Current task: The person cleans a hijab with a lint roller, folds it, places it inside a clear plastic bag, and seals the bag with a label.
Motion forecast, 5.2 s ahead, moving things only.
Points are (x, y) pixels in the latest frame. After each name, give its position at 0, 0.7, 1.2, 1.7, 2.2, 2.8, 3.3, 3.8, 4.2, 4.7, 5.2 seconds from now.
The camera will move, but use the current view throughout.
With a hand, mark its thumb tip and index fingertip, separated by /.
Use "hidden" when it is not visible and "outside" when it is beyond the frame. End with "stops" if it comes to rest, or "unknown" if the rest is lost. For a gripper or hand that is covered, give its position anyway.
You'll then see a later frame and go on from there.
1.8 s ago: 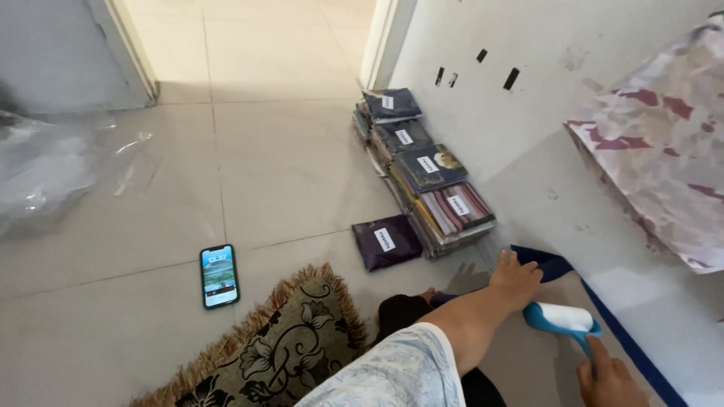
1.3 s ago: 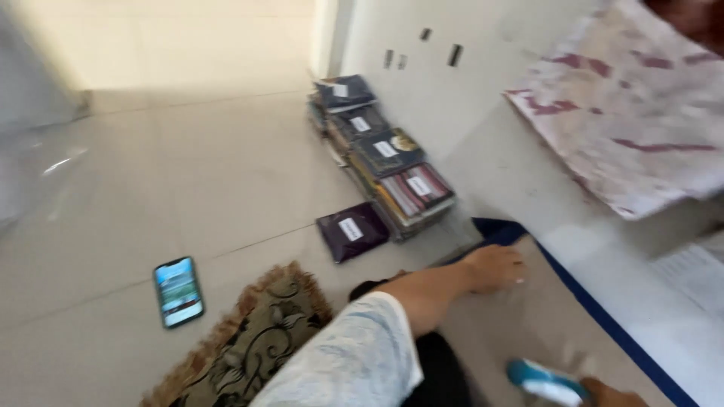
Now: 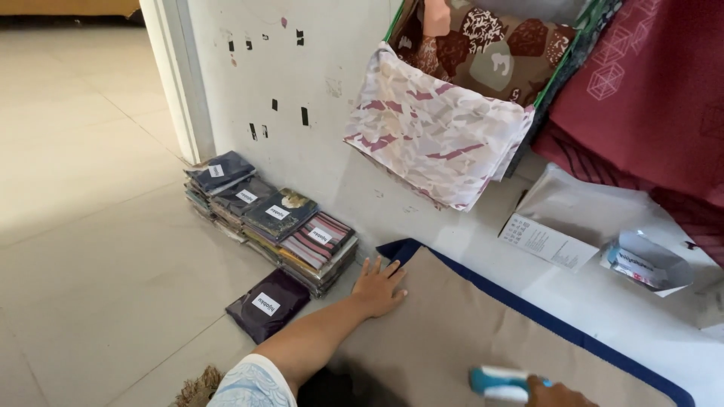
blue and white lint roller: (505, 384) (494, 335) (520, 363) (524, 367) (529, 372) outside (559, 338) outside (607, 361) outside (641, 377)
left hand: (403, 292)/(402, 270) (418, 325)/(426, 300) (422, 336)/(427, 308) (426, 327)/(434, 304) (422, 326)/(426, 302) (416, 323)/(423, 297) (414, 322)/(421, 296) (409, 327)/(416, 300) (409, 321)/(415, 295) stops
right hand: (523, 406)/(528, 386) (507, 358)/(513, 343) (525, 390)/(533, 388) unknown

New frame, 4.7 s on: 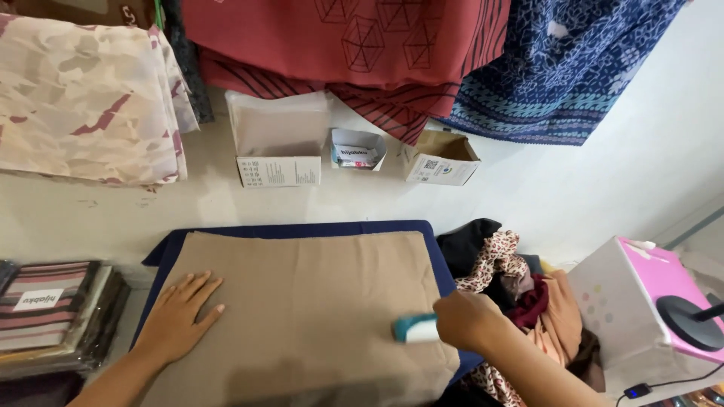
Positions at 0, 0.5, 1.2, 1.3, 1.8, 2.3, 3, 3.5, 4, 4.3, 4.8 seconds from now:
blue and white lint roller: (419, 328) (408, 227) (453, 136) (453, 151) (468, 164) stops
beige hijab: (305, 319) (305, 319) (305, 319) (305, 319) (302, 303) (301, 314) (300, 373) (306, 375) (305, 367) (306, 364) (321, 403)
left hand: (220, 310)/(216, 279) (219, 311)/(215, 280) (206, 287)/(201, 262) (206, 288)/(203, 261) (197, 262)/(197, 249) (197, 253)/(194, 245) (127, 363)/(137, 337) outside/(125, 406) (162, 340)/(167, 323) (174, 320)/(174, 313) (121, 378)/(112, 383)
right hand: (449, 321)/(450, 322) (434, 230)/(434, 227) (480, 147)/(478, 135) (478, 145)/(476, 144) (426, 246)/(427, 234) (413, 243)/(416, 237) (468, 329)/(463, 317) (460, 378)/(456, 379) (444, 315)/(439, 303) (437, 306)/(440, 295) (499, 335)/(501, 337)

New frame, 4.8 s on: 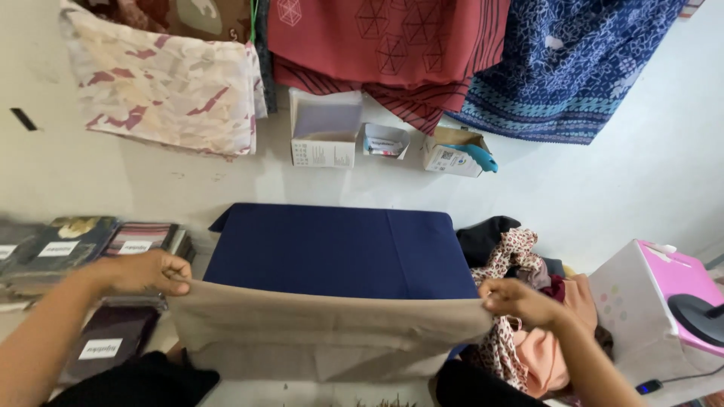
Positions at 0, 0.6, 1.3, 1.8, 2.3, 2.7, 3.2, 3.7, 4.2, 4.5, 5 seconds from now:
blue and white lint roller: (475, 154) (475, 154) (475, 154) (475, 154) (475, 154) (475, 154) (458, 133) (319, 237) (258, 239) (333, 231) (319, 233)
beige hijab: (330, 330) (338, 275) (326, 276) stops
left hand: (188, 286)/(181, 290) (216, 182)/(210, 178) (265, 222)/(262, 211) (285, 245)/(286, 224) (244, 240)/(231, 219) (258, 258)/(254, 233) (254, 254)/(249, 232) (228, 254)/(221, 238) (239, 240)/(239, 229) (256, 248)/(255, 231) (254, 250)/(253, 231)
right hand: (485, 299)/(487, 300) (486, 200)/(485, 196) (391, 220)/(393, 212) (364, 238)/(367, 220) (450, 234)/(457, 232) (494, 190)/(483, 194) (466, 153)/(475, 140) (348, 229)/(337, 219) (294, 230)/(273, 221) (366, 223)/(344, 214) (349, 223)/(341, 220)

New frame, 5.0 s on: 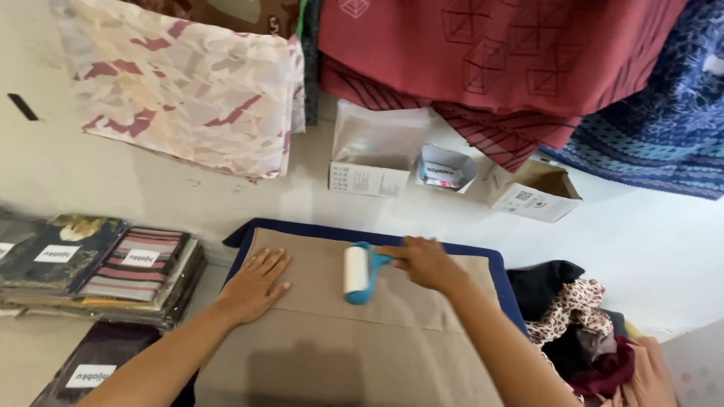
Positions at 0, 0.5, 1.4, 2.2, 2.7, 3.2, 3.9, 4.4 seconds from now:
blue and white lint roller: (364, 270) (481, 271) (457, 295) (437, 296) (515, 296) (439, 269) (448, 275) (313, 255)
left hand: (288, 285)/(288, 259) (287, 282)/(287, 251) (286, 284)/(287, 253) (284, 282)/(285, 251) (285, 283)/(286, 252) (282, 281)/(283, 251) (281, 274)/(283, 249) (207, 262)/(203, 247)
right hand: (403, 265)/(392, 259) (505, 260)/(488, 250) (494, 288)/(471, 282) (482, 291)/(450, 284) (543, 293)/(519, 284) (473, 263)/(454, 253) (484, 267)/(463, 259) (345, 246)/(327, 242)

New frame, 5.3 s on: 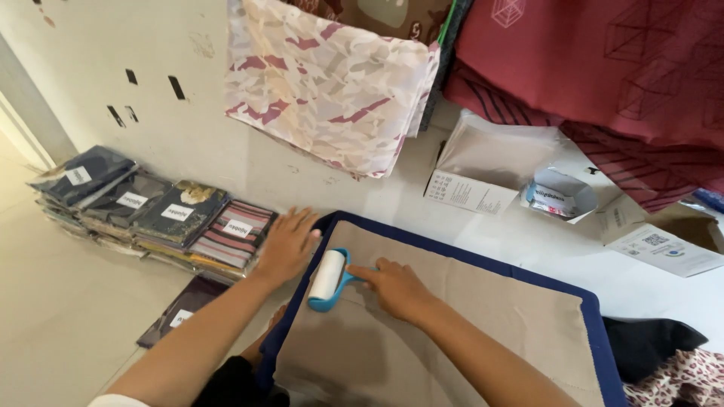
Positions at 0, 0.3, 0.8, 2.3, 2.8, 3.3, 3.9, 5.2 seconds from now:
blue and white lint roller: (335, 278) (391, 286) (571, 334) (605, 305) (709, 220) (701, 254) stops
left hand: (317, 234)/(316, 217) (359, 250)/(367, 235) (368, 269)/(369, 247) (369, 266)/(366, 235) (382, 273)/(384, 242) outside/(395, 382) (326, 401)/outside (375, 401)/(400, 385)
right hand: (376, 280)/(353, 270) (428, 284)/(407, 274) (617, 336)/(584, 323) (683, 332)/(650, 308) outside (543, 402)/(537, 382) outside outside

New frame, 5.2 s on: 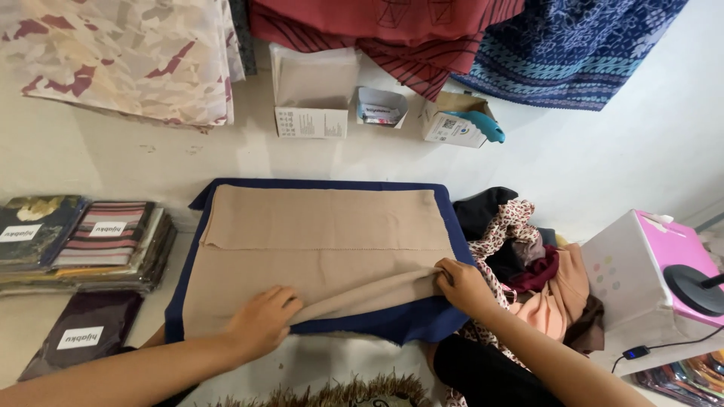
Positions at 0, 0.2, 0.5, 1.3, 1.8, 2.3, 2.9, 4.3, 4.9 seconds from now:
beige hijab: (320, 258) (320, 250) (324, 237) (318, 236) (321, 232) (327, 232) (324, 233) (325, 250) (327, 249)
left hand: (280, 324)/(297, 302) (257, 308)/(265, 294) (209, 267)/(209, 265) (219, 199)/(203, 207) (215, 196)/(207, 200) (211, 193)/(206, 194) (200, 190)/(200, 187) (216, 207)/(208, 208) (317, 250)/(314, 220)
right hand: (442, 277)/(438, 271) (455, 275)/(449, 266) (458, 254)/(450, 247) (417, 203)/(421, 199) (424, 205)/(429, 206) (421, 199)/(425, 195) (434, 197)/(432, 195) (437, 209)/(443, 209) (342, 241)/(340, 217)

